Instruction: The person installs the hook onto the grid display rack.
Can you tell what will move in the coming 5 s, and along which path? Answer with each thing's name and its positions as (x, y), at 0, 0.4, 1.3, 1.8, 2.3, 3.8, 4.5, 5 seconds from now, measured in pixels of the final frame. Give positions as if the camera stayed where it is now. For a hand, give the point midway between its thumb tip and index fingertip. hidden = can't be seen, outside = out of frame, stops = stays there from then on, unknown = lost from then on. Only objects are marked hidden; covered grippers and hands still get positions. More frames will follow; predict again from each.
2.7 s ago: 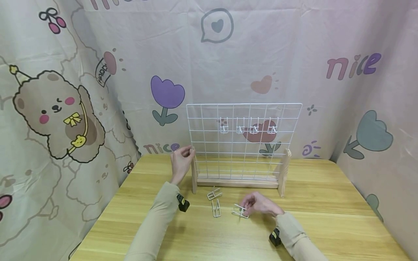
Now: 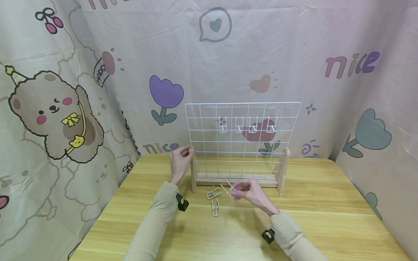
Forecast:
white wire hook: (230, 191) (226, 181) (217, 158) (213, 146) (210, 137) (209, 124) stops
right hand: (228, 194) (223, 185) (214, 162) (211, 150) (208, 141) (205, 129) (204, 133) (206, 135)

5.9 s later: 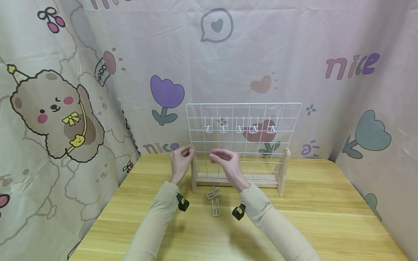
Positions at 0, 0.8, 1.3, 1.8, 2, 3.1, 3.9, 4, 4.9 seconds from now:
white wire hook: (216, 208) (216, 208) (216, 208) (216, 208) (218, 209) (239, 212) stops
right hand: (207, 155) (211, 191) (211, 199) (211, 200) (212, 201) (236, 205) (236, 208) stops

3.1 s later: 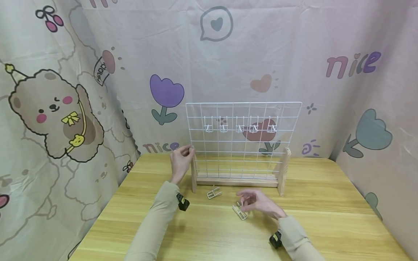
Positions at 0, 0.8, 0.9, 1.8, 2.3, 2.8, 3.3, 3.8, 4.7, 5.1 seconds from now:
right hand: (237, 205) (237, 208) (236, 208) (236, 210) (237, 211) (239, 212) (238, 213) (239, 213) (238, 211) (239, 208)

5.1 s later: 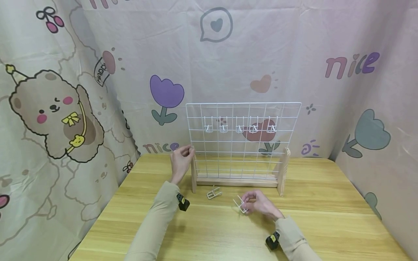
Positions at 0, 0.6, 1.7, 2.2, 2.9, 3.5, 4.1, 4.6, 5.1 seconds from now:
white wire hook: (241, 206) (243, 197) (251, 182) (259, 178) (269, 169) (275, 165) (278, 161) stops
right hand: (239, 208) (240, 198) (250, 184) (257, 179) (269, 172) (275, 165) (278, 162) stops

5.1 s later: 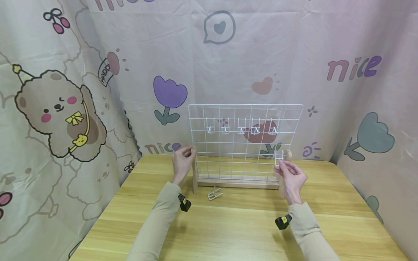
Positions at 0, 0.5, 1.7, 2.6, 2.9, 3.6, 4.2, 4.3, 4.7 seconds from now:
right hand: (278, 161) (278, 162) (278, 165) (278, 168) (278, 170) (228, 188) (212, 194) stops

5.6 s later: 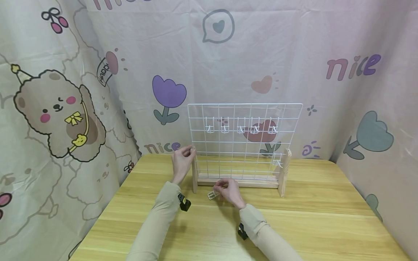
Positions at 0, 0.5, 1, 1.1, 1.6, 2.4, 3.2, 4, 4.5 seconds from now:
white wire hook: (214, 194) (215, 195) (226, 199) (229, 200) (232, 202) stops
right hand: (210, 189) (212, 190) (225, 193) (227, 193) (230, 200) (231, 203) stops

